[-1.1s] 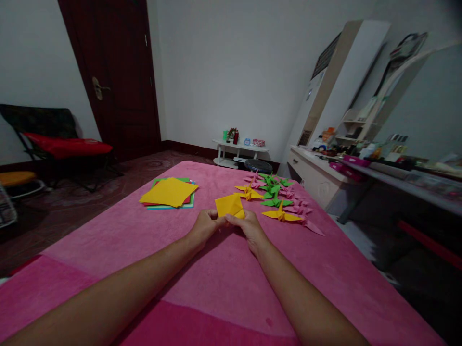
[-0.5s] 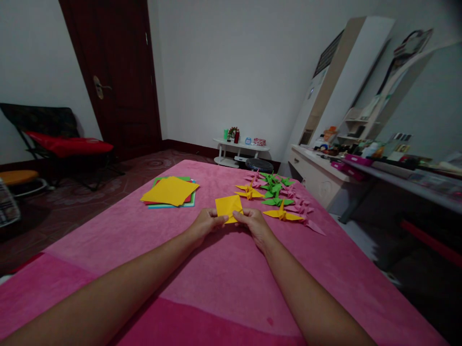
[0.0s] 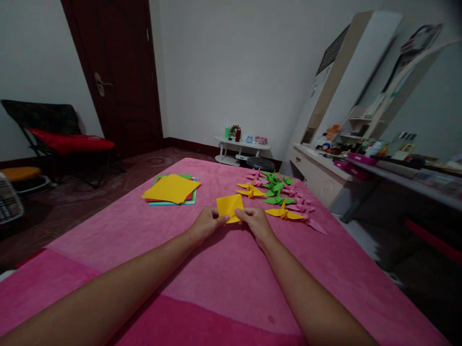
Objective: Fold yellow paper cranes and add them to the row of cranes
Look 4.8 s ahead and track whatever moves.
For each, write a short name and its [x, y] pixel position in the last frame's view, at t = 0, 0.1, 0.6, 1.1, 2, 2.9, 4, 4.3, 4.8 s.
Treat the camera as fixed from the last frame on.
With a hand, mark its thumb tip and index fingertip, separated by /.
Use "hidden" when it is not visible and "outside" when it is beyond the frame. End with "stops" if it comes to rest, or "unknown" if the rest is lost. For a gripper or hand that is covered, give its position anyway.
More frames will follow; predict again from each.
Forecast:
folded yellow origami paper: [230, 208] [230, 208] [228, 210] [228, 208] [231, 209] [222, 239] [227, 228] stops
left hand: [233, 216]/[229, 222] [233, 216]/[230, 222] [232, 214]/[233, 215] [231, 213]/[232, 215] [233, 216]/[233, 216] [232, 219]/[226, 223] [227, 223]/[227, 219] stops
right hand: [236, 209]/[238, 221] [236, 209]/[239, 221] [235, 209]/[237, 219] [228, 213]/[230, 216] [238, 207]/[239, 217] [234, 218]/[227, 213] [240, 229]/[236, 219] stops

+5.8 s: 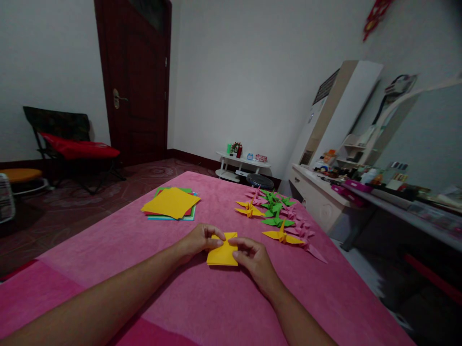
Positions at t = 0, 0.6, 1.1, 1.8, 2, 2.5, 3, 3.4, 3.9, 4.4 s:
folded yellow origami paper: [224, 251] [223, 248] [223, 248] [223, 247] [223, 247] [223, 248] [223, 247] [223, 248] [224, 263] [222, 263]
left hand: [225, 244]/[225, 240] [223, 241]/[225, 238] [223, 241]/[224, 238] [222, 241]/[223, 237] [222, 241]/[224, 238] [224, 244]/[225, 241] [224, 243]/[225, 239] [225, 243]/[225, 240] [224, 254]/[227, 249] [219, 261]/[213, 255]
right hand: [233, 253]/[230, 243] [232, 255]/[230, 237] [229, 261]/[231, 236] [230, 262]/[231, 237] [233, 257]/[231, 237] [233, 255]/[232, 236] [228, 260]/[231, 235] [231, 256]/[230, 236] [235, 259]/[231, 260] [232, 267]/[226, 270]

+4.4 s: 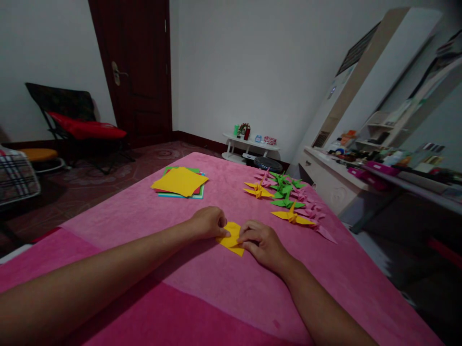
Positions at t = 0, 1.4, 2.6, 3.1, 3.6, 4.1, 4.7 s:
left hand: [229, 236]/[223, 231] [230, 229]/[233, 227] [225, 236]/[222, 240] [227, 236]/[221, 239] [226, 235]/[222, 239] [225, 235]/[220, 239] [227, 237]/[223, 225]
right hand: [242, 243]/[237, 245] [237, 239]/[235, 237] [237, 236]/[237, 235] [241, 239]/[239, 235] stops

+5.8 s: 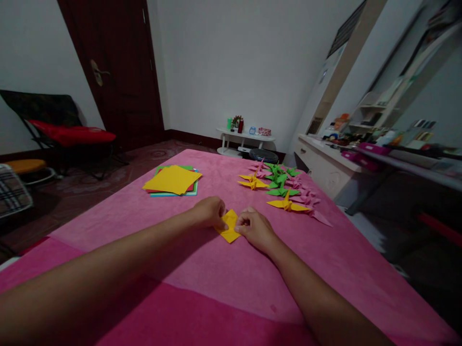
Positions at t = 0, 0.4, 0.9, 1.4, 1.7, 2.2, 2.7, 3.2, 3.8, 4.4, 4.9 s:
folded yellow origami paper: [230, 226] [235, 207] [236, 216] [238, 216] [235, 219] [231, 216] [231, 215] [227, 211] [225, 222] stops
left hand: [227, 229]/[221, 220] [237, 204]/[234, 200] [241, 215]/[236, 207] [238, 211]/[232, 199] [237, 214]/[235, 213] [235, 210]/[234, 208] [236, 214]/[232, 207] [230, 210]/[225, 199] [226, 222]/[224, 220] [226, 224]/[223, 224] [227, 223]/[221, 223]
right hand: [238, 229]/[238, 228] [242, 214]/[243, 219] [243, 211]/[248, 209] [243, 211]/[247, 207] [241, 216]/[244, 207] [239, 221]/[237, 214] [239, 222]/[241, 209] [239, 219]/[236, 216] [237, 229]/[235, 229] [234, 227]/[233, 230] [237, 231]/[237, 234]

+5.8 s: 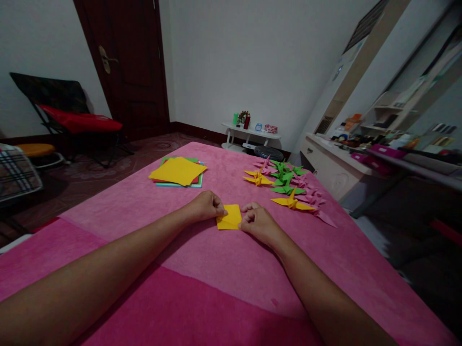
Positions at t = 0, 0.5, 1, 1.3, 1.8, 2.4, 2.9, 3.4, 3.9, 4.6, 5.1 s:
folded yellow origami paper: [230, 217] [230, 217] [236, 203] [237, 201] [236, 203] [235, 212] [233, 217] [245, 210] [251, 208] [248, 202] [250, 205]
left hand: [227, 213]/[220, 217] [225, 217]/[224, 207] [236, 198]/[230, 192] [238, 202]/[237, 200] [238, 203]/[236, 203] [239, 206]/[235, 211] [241, 208]/[234, 215] [245, 209]/[240, 218] [245, 213]/[238, 222] stops
right hand: [242, 225]/[243, 228] [242, 226]/[243, 221] [235, 217]/[237, 202] [236, 215]/[237, 204] [234, 218]/[235, 207] [242, 207]/[242, 211] [237, 215]/[235, 213] [250, 207]/[245, 202] [256, 205]/[252, 201] [250, 202]/[248, 201] [249, 205]/[249, 204]

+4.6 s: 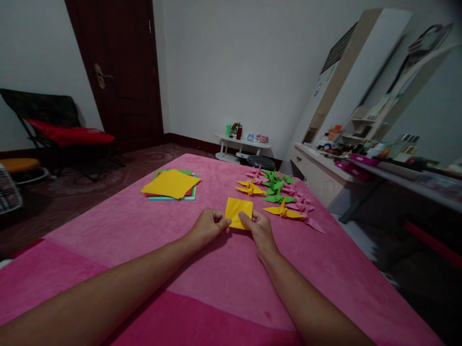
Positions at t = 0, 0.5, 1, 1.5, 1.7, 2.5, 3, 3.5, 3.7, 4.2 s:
folded yellow origami paper: [239, 213] [241, 216] [235, 207] [239, 210] [234, 205] [232, 201] [228, 207] [227, 209] [228, 207] [231, 204]
left hand: [235, 220]/[229, 232] [235, 224]/[228, 235] [232, 215]/[226, 227] [234, 218]/[229, 230] [229, 213]/[225, 224] [233, 214]/[232, 219] [225, 209]/[219, 217] [216, 200]/[220, 210] [226, 207]/[228, 209] [233, 213]/[232, 222]
right hand: [241, 213]/[239, 212] [240, 216]/[240, 215] [249, 208]/[246, 213] [242, 213]/[241, 218] [261, 206]/[260, 213] [232, 214]/[230, 223] [231, 220]/[229, 231] [229, 221]/[228, 232] [232, 219]/[231, 230] [238, 213]/[233, 225]

